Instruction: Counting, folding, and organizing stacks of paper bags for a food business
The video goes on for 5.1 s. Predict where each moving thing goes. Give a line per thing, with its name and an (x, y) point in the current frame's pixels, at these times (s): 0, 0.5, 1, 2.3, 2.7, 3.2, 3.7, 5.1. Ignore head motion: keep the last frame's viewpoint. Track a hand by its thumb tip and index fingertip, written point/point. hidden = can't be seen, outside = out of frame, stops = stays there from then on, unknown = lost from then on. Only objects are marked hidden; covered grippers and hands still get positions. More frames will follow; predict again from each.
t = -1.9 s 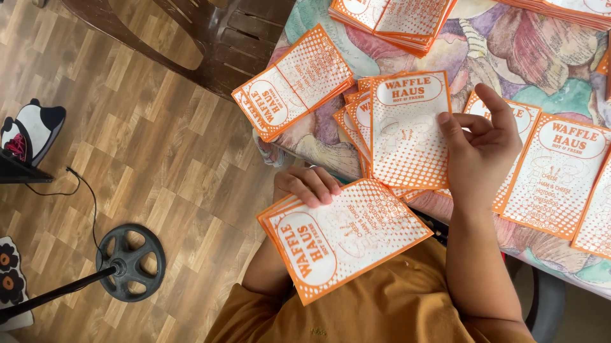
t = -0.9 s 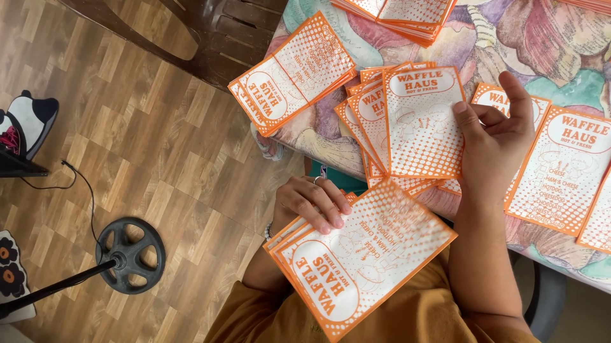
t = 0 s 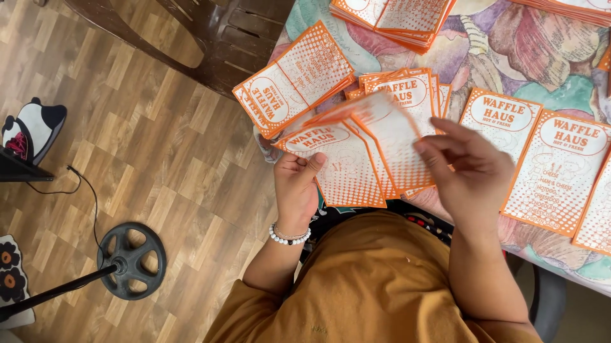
stack of orange and white paper bags: (415, 105) (415, 105) (415, 105) (415, 105) (415, 105) (415, 105) (415, 105) (436, 116)
small bunch of orange and white paper bags: (339, 162) (349, 167) (366, 179) (363, 183) (354, 166) (329, 170) (364, 153) hidden
single Waffle Haus paper bag: hidden hidden hidden (402, 188) (402, 146) (407, 140) (406, 127) hidden
left hand: (322, 155)/(316, 146) (336, 151)/(326, 141) (342, 169)/(341, 157) (345, 169)/(342, 157) (339, 157)/(335, 149) (318, 160)/(321, 150) (347, 143)/(335, 138) (387, 141)/(348, 84)
right hand: (420, 142)/(434, 123) (382, 168)/(394, 130) (404, 168)/(407, 151) (412, 116)/(444, 77) (425, 138)/(445, 111) (430, 116)/(445, 90) (407, 118)/(434, 73) (425, 123)/(426, 71)

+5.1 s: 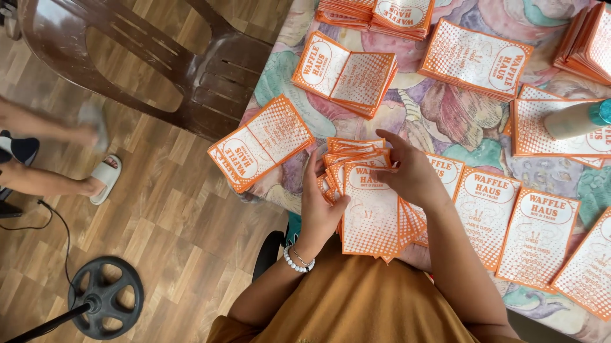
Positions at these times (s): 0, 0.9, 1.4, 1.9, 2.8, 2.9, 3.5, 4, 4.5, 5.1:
stack of orange and white paper bags: (370, 200) (352, 175) (355, 171) (358, 155) (356, 199) (358, 192) (353, 186) (343, 184) (340, 177) (354, 177)
left hand: (346, 196)/(311, 149) (346, 161)/(327, 138) (357, 160)/(341, 134) (360, 167)/(344, 119) (346, 211)/(346, 139) (336, 211)/(366, 157) (331, 198)/(341, 167) (368, 212)/(369, 157) (358, 199)/(351, 152) (354, 201)/(353, 152)
right hand: (379, 179)/(377, 134) (389, 152)/(395, 127) (377, 162)/(388, 125) (375, 157)/(388, 122) (381, 172)/(359, 145) (373, 168)/(355, 144) (387, 206)/(366, 140) (356, 180)/(355, 148) (356, 178)/(351, 143) (374, 165)/(377, 143)

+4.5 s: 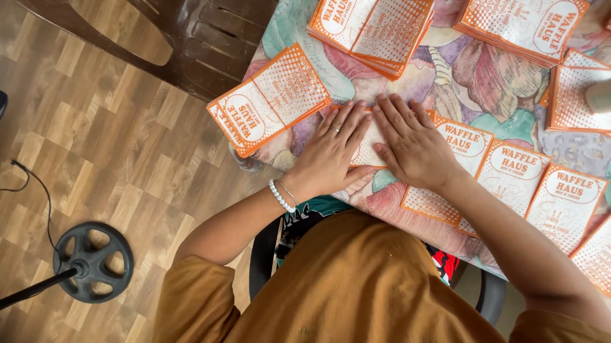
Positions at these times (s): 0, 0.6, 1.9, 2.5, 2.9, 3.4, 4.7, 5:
stack of orange and white paper bags: (374, 141) (384, 140) (392, 127) (395, 133) (396, 128) (369, 132) (385, 141) (426, 120)
left hand: (375, 171)/(371, 118) (370, 172)/(374, 118) (348, 113)/(348, 106) (369, 161)/(348, 113) (372, 174)/(366, 112) (357, 168)/(360, 116) (348, 175)/(365, 136) (437, 150)/(401, 81)
right hand: (375, 147)/(372, 107) (392, 135)/(397, 110) (449, 109)/(433, 106) (437, 129)/(446, 134) (436, 152)/(446, 148) (377, 131)/(364, 104) (392, 128)/(393, 109) (473, 113)/(479, 102)

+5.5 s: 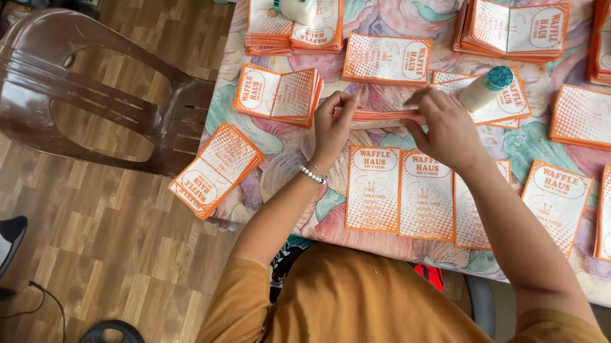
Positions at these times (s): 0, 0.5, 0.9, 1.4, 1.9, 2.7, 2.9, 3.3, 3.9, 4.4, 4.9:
stack of orange and white paper bags: (382, 116) (389, 114) (385, 109) (400, 108) (470, 132) (467, 133) (471, 131) (464, 104) (374, 76) (369, 85) (369, 85)
thick stack of orange and white paper bags: (388, 59) (388, 59) (388, 59) (388, 59) (388, 59) (389, 58) (397, 58) (372, 18) (292, 21) (332, 20) (385, 29)
left hand: (359, 97)/(360, 107) (363, 70)/(359, 87) (357, 90)/(354, 82) (367, 80)/(368, 85) (359, 60)/(348, 54) (357, 61)/(340, 48) (357, 58)/(355, 49) (335, 24)/outside (256, 32)/(249, 6) (294, 35)/(290, 15) (352, 38)/(346, 28)
right hand: (401, 119)/(412, 107) (411, 92)/(420, 88) (421, 98)/(415, 104) (440, 104)/(437, 105) (506, 135)/(506, 128) (497, 136)/(500, 140) (501, 133)/(501, 126) (502, 106)/(503, 95) (411, 69)/(414, 73) (418, 55)/(437, 65) (393, 87)/outside

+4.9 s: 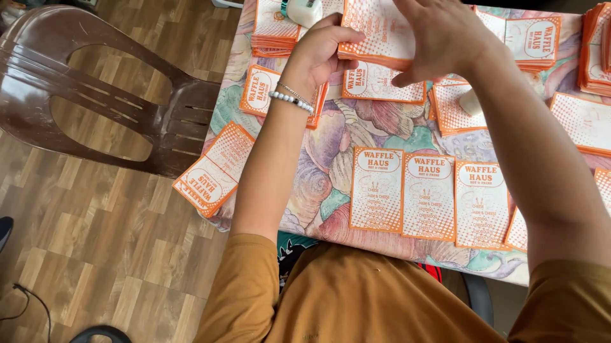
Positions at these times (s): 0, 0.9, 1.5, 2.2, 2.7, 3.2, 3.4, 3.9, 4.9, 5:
thick stack of orange and white paper bags: (396, 30) (385, 61) (384, 75) (388, 73) (391, 74) (390, 72) (391, 72) (390, 73) (386, 76) (386, 76)
left hand: (364, 39)/(358, 29) (370, 59)/(345, 51) (355, 111)/(394, 32) (350, 101)/(398, 33) (349, 102)/(396, 33) (348, 102)/(397, 35) (345, 83)/(385, 23) (342, 88)/(359, 36) (384, 72)/(386, 47) (383, 74)/(386, 50)
right hand: (402, 86)/(392, 2) (396, 96)/(382, 31) (394, 110)/(386, 46) (412, 108)/(399, 35) (423, 106)/(432, 14) (423, 101)/(428, 33) (420, 105)/(430, 33) (422, 103)/(427, 34) (389, 66)/(392, 42) (388, 66)/(393, 42)

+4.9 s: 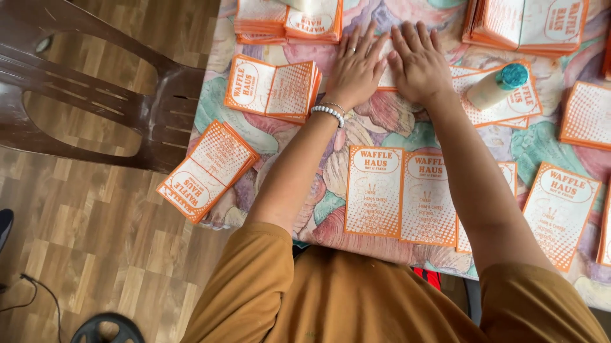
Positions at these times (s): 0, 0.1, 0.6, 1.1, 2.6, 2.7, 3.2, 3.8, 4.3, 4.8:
thick stack of orange and white paper bags: (387, 65) (387, 65) (392, 65) (395, 63) (391, 63) (390, 63) (392, 61) (343, 86) stops
rubber-banded stack of paper bags: (207, 171) (207, 171) (207, 171) (207, 171) (207, 171) (207, 171) (207, 171) (207, 171) (210, 184) (250, 182)
left hand: (385, 61)/(387, 31) (383, 63)/(388, 34) (387, 64)/(383, 31) (378, 101)/(380, 55) (353, 95)/(393, 25) (353, 95)/(393, 25) (352, 96)/(395, 24) (183, 221)/(131, 169) (218, 216)/(180, 152) (247, 225)/(227, 158)
right hand: (390, 54)/(395, 26) (390, 54)/(395, 26) (403, 97)/(400, 20) (406, 101)/(398, 31) (405, 101)/(394, 11) (405, 100)/(394, 11) (405, 98)/(398, 7) (301, 107)/(294, 30) (250, 198)/(193, 158) (290, 185)/(269, 132)

